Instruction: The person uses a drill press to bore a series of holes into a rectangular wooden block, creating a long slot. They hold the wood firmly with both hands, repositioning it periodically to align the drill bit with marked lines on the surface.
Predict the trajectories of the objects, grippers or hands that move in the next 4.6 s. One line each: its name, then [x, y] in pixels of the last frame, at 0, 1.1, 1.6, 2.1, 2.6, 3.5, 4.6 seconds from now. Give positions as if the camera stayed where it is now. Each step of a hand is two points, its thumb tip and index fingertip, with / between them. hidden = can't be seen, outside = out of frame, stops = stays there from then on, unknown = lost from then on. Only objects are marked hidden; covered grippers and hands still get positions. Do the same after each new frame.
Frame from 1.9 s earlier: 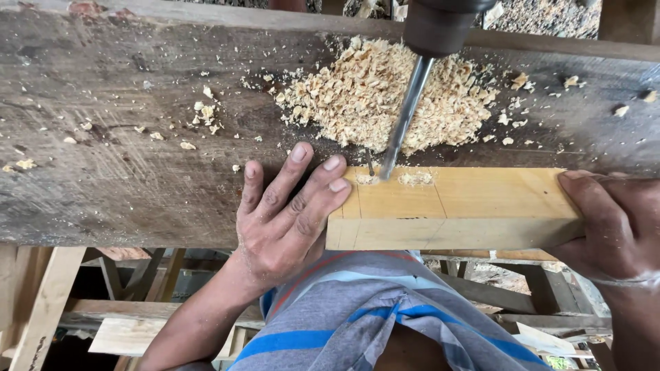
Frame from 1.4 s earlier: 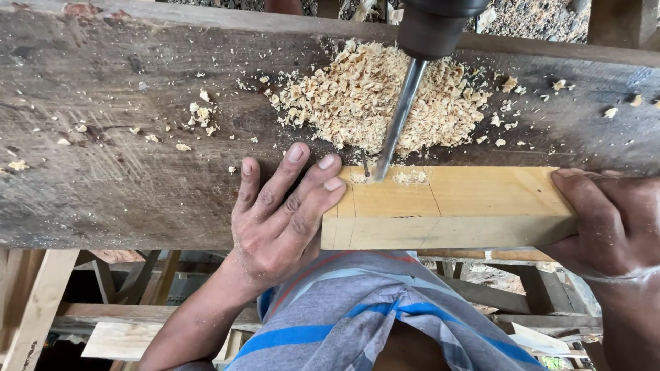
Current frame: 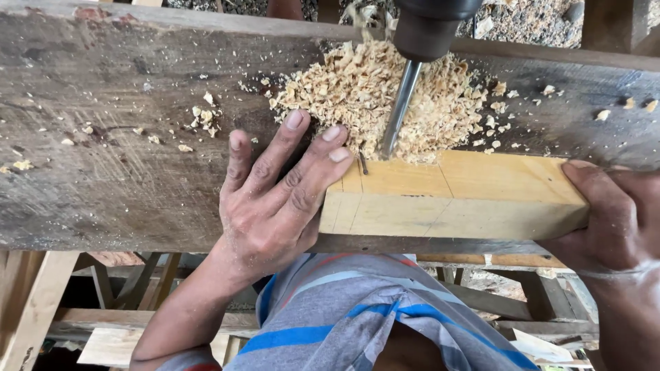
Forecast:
yellow wooden table leg with a square block end: [487, 194] [489, 196] [485, 195] [489, 201] [498, 196] [488, 193] [475, 204]
left hand: [308, 181]/[348, 151] [316, 188]/[342, 169] [307, 178]/[341, 162] [318, 208]/[347, 177] [317, 183]/[356, 154] [315, 182]/[348, 160] [309, 210]/[334, 188]
right hand: [530, 191]/[578, 166] [535, 183]/[577, 159] [532, 190]/[570, 162] [537, 208]/[561, 178] [545, 197]/[573, 170] [536, 203]/[573, 162] [534, 199]/[550, 175]

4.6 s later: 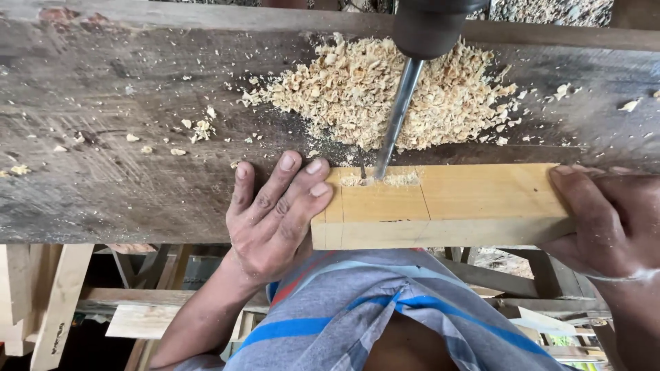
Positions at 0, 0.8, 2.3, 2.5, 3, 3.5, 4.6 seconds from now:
left hand: [301, 212]/[328, 189] [307, 214]/[329, 185] [288, 194]/[324, 163] [296, 183]/[328, 154] [303, 216]/[326, 183] [325, 231]/[322, 178] [344, 245]/[320, 171]
right hand: [544, 195]/[563, 170] [534, 194]/[567, 165] [591, 185]/[573, 167] [586, 184]/[584, 171] [534, 191]/[566, 152] [546, 187]/[560, 159] [534, 205]/[569, 149]

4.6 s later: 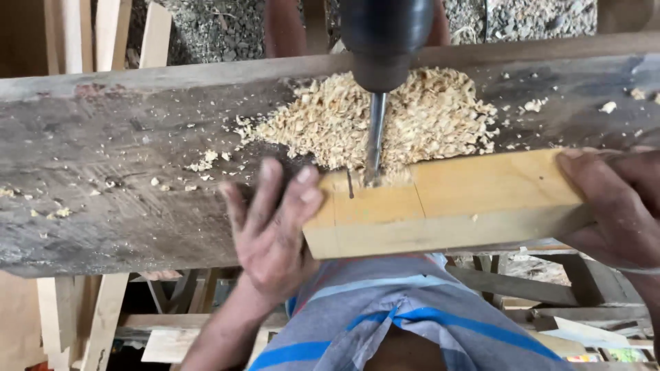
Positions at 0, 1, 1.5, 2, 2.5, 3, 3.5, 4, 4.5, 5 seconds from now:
yellow wooden table leg with a square block end: [476, 200] [493, 203] [495, 202] [491, 201] [485, 204] [475, 199] [478, 197] [477, 198] [451, 201] [467, 202]
left hand: [346, 259]/[317, 190] [322, 224]/[336, 188] [301, 209]/[338, 185] [314, 203]/[335, 181] [341, 245]/[337, 235] [333, 245]/[336, 236] [335, 233]/[335, 228] [317, 231]/[322, 220] [274, 220]/[297, 189] [305, 234]/[296, 207]
right hand: [543, 208]/[571, 149] [559, 192]/[591, 155] [553, 198]/[596, 156] [569, 181]/[593, 147] [518, 237]/[544, 164] [503, 233]/[539, 168] [506, 211]/[536, 162] [502, 215]/[538, 160] [468, 235]/[497, 151] [494, 228]/[538, 158]

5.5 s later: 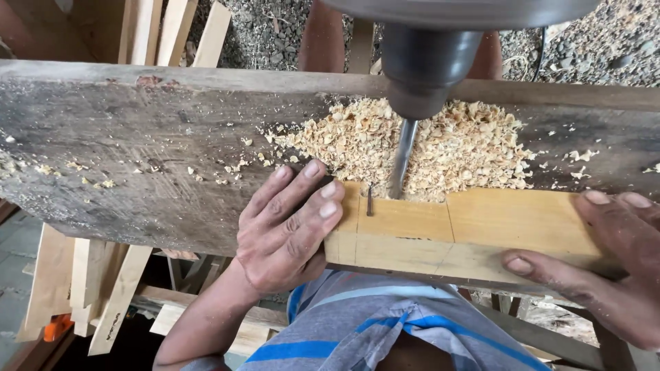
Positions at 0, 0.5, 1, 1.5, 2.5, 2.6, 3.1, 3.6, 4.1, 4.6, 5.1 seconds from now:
yellow wooden table leg with a square block end: [499, 233] [518, 234] [531, 250] [497, 283] [530, 246] [525, 244] [458, 236] [528, 239] [458, 236] [463, 266] [449, 288]
left hand: [315, 237]/[339, 209] [340, 239]/[358, 212] [355, 258]/[372, 220] [319, 286]/[327, 243] [352, 260]/[370, 223] [349, 254]/[363, 222] [297, 246]/[300, 214] [359, 258]/[373, 222] [315, 244]/[308, 219] [292, 303]/[297, 261] [312, 274]/[261, 293]
right hand: [527, 261]/[584, 209] [543, 263]/[600, 211] [544, 261]/[622, 206] [533, 283]/[515, 259] [542, 254]/[632, 195] [531, 250]/[557, 232] [464, 241]/[451, 237] [549, 263]/[621, 193] [477, 239]/[488, 237] [509, 278]/[527, 223] [516, 262]/[491, 237]

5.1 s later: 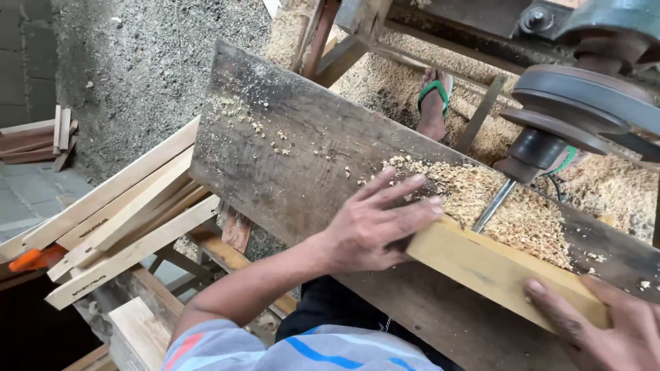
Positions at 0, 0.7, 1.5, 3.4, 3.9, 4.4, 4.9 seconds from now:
yellow wooden table leg with a square block end: [526, 281] [509, 280] [496, 370] outside outside outside outside
left hand: [424, 249]/[437, 212] [401, 246]/[407, 213] [387, 345]/[386, 319] [397, 305]/[403, 297] [431, 197]/[448, 193] [377, 324]/[385, 313] outside
right hand: [567, 291]/[546, 284] [582, 313]/[512, 271] outside outside outside outside outside

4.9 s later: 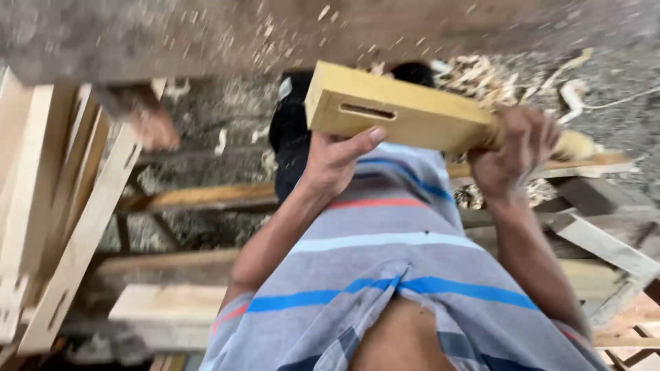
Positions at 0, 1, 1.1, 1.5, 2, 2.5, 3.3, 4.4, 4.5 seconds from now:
yellow wooden table leg with a square block end: [433, 117] [363, 121] [361, 126] [307, 54] [370, 30] [343, 15] outside outside outside
left hand: [381, 139]/[372, 105] [324, 145]/[305, 120] [324, 148]/[305, 122] [371, 137]/[311, 91] [341, 93]/[332, 21] [318, 49]/outside outside outside outside
right hand: [488, 127]/[493, 111] [408, 104]/[403, 91] [399, 105]/[400, 95] [320, 149]/[327, 123] [506, 57]/[537, 18] [428, 25]/outside outside outside outside

